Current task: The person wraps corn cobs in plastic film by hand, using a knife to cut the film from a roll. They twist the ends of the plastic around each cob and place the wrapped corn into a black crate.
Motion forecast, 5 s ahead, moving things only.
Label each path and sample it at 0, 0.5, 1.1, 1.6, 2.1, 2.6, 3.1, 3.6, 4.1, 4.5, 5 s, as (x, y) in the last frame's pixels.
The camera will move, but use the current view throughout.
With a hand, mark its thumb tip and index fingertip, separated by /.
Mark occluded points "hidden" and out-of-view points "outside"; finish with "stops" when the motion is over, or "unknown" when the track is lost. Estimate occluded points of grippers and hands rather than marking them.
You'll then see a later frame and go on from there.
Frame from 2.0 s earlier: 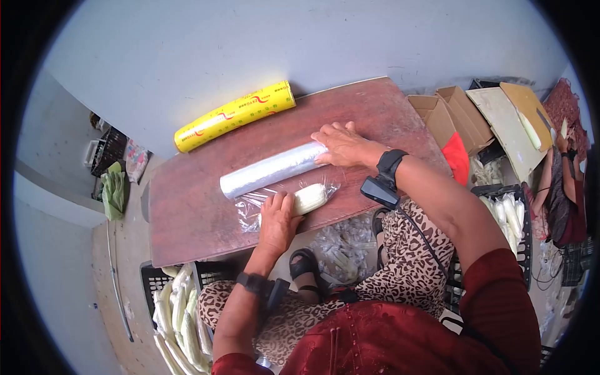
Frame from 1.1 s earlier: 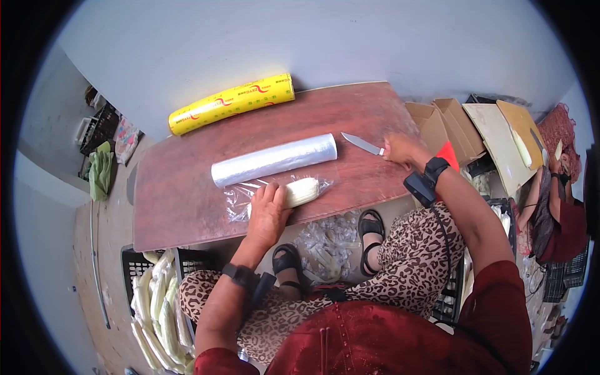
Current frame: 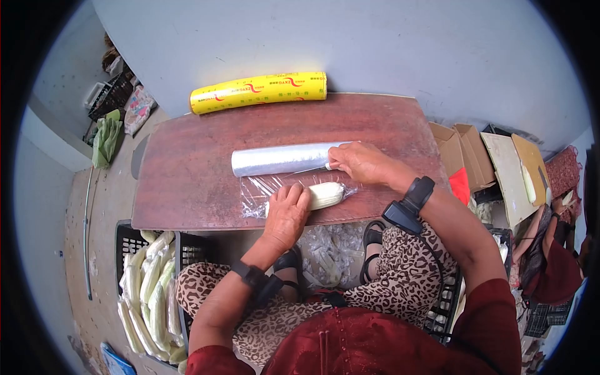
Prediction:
pale corn cob in plastic film: (307, 199) (307, 198) (307, 196) (306, 191) (306, 189) (310, 202) (311, 195) (307, 198) (311, 214) (318, 226) (322, 279)
knife with pink handle: (327, 167) (336, 165) (405, 163) (406, 174) hidden hidden hidden (410, 176) stops
left hand: (305, 215)/(308, 190) (306, 215)/(308, 190) (314, 216)/(307, 187) (314, 209)/(306, 183) (313, 206)/(306, 181) (317, 220)/(314, 192) (317, 211)/(311, 187) (318, 215)/(311, 190) (322, 230)/(315, 204) (335, 232)/(317, 222) (344, 277)/(326, 273)
right hand: (336, 165)/(339, 161) (346, 161)/(350, 160) (414, 164)/(417, 161) (414, 177)/(416, 175) (343, 167)/(341, 141) (346, 165)/(340, 142) (336, 167)/(330, 140) (314, 170)/(306, 144) stops

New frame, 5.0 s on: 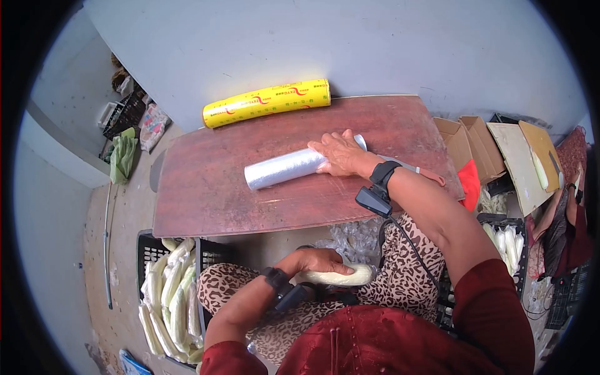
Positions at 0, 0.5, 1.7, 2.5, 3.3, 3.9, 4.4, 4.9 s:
pale corn cob in plastic film: (334, 276) (332, 219) (349, 186) (380, 154) (357, 162) (357, 183) (354, 194) (346, 180)
left hand: (354, 272)/(339, 270) (334, 221)/(343, 218) (366, 215)/(357, 208) (363, 233)/(362, 236) (373, 181)/(342, 134) (372, 193)/(356, 156) (367, 185)/(360, 171) (361, 195)/(338, 171)
right hand: (320, 171)/(312, 146) (333, 146)/(332, 127) (344, 157)/(339, 146) (407, 110)/(393, 98) (365, 126)/(348, 116) (371, 132)/(356, 126) (372, 124)/(369, 124) (385, 108)/(375, 128)

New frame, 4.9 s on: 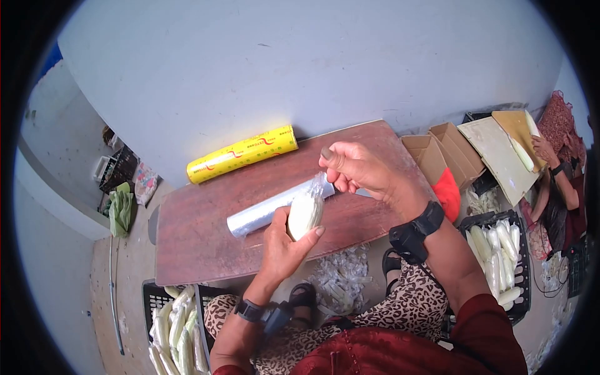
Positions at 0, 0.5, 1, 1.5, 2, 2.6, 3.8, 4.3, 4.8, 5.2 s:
pale corn cob in plastic film: (304, 219) (305, 221) (305, 221) (307, 244) (300, 234) (301, 223) (306, 241) (308, 249) (298, 230) (298, 220)
left hand: (321, 230)/(300, 211) (319, 234)/(294, 200) (315, 233)/(291, 200) (314, 244)/(317, 218) (319, 236)/(307, 210) (315, 235)/(299, 207) (316, 236)/(310, 209) (330, 246)/(318, 216) (318, 230)/(297, 206) (310, 231)/(289, 201)
right hand: (321, 151)/(323, 168) (323, 172)/(323, 166) (319, 185)/(317, 177) (319, 176)/(319, 172) (315, 192)/(329, 199) (313, 196)/(324, 203) (316, 196)/(319, 197) (322, 203)/(319, 202) (313, 180)/(315, 184) (311, 185)/(324, 214)

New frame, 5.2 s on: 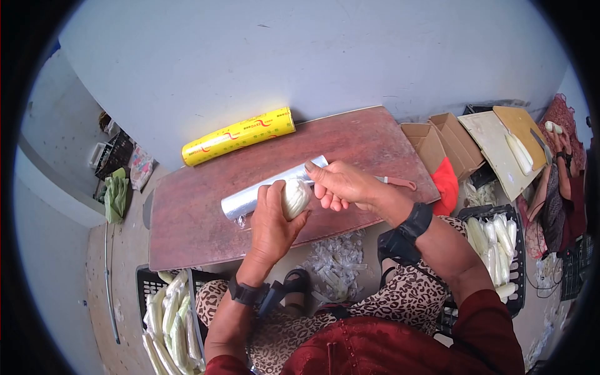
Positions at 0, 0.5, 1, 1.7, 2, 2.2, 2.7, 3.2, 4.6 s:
pale corn cob in plastic film: (293, 202) (297, 202) (297, 224) (297, 212) (300, 202) stops
left hand: (306, 213)/(284, 182) (310, 218)/(290, 184) (297, 202)/(307, 188) (318, 211)/(301, 189) (315, 216)/(293, 182) (311, 212)/(287, 177) (309, 213)/(290, 179) (319, 216)/(297, 183) (308, 209)/(287, 176)
right hand: (308, 164)/(321, 196) (314, 178)/(319, 181) (316, 176)/(318, 176) (316, 180)/(311, 177) (313, 181)/(313, 179) (311, 171)/(318, 183) (313, 176)/(318, 181) (317, 177)/(317, 175) (314, 182)/(316, 181)

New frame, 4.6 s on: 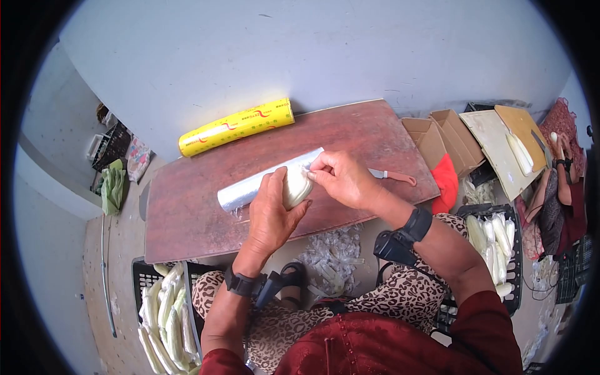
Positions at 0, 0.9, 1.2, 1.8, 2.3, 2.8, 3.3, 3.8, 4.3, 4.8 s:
pale corn cob in plastic film: (296, 190) (287, 210) (297, 206) (313, 197) (309, 198) (280, 184) (289, 191) (289, 201) (273, 183) (269, 174)
left hand: (306, 202)/(285, 167) (307, 197)/(295, 175) (304, 192)/(293, 161) (292, 167)/(302, 153) (277, 161)/(298, 159) (237, 159)/(255, 157) (244, 163)/(261, 164) (287, 202)/(267, 176) (242, 157)/(243, 162) (219, 152)/(230, 161)
right hand: (313, 174)/(315, 173) (308, 181)/(303, 171) (292, 192)/(297, 160) (306, 200)/(303, 149) (305, 208)/(291, 161) (299, 218)/(297, 160) (314, 218)/(302, 189) (322, 225)/(301, 201) (312, 194)/(300, 184) (333, 169)/(330, 165)

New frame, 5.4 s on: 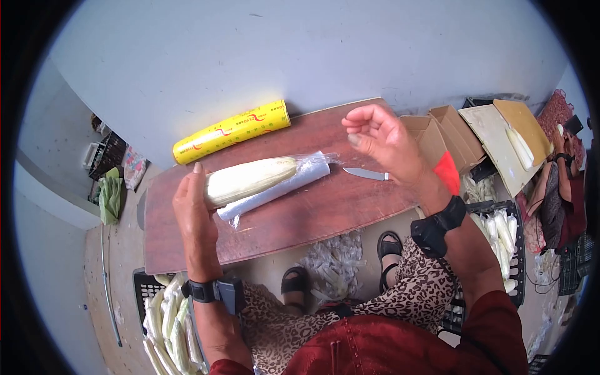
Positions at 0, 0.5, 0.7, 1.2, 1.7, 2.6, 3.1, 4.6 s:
pale corn cob in plastic film: (248, 180) (264, 183) (266, 186) (279, 187) (313, 211) (308, 237) (307, 247) (317, 230)
left hand: (195, 167)/(210, 174) (209, 166)/(220, 174) (214, 166)/(225, 175) (236, 171)/(251, 184) (284, 197)/(312, 207) (305, 211)/(326, 225) (310, 215)/(328, 234) (328, 220)/(331, 204)
right hand: (349, 138)/(349, 121) (314, 172)/(313, 160) (312, 176)/(308, 170) (324, 167)/(317, 164) (341, 153)/(333, 156) (338, 157)/(327, 153) (340, 215)/(314, 210) (333, 175)/(329, 170)

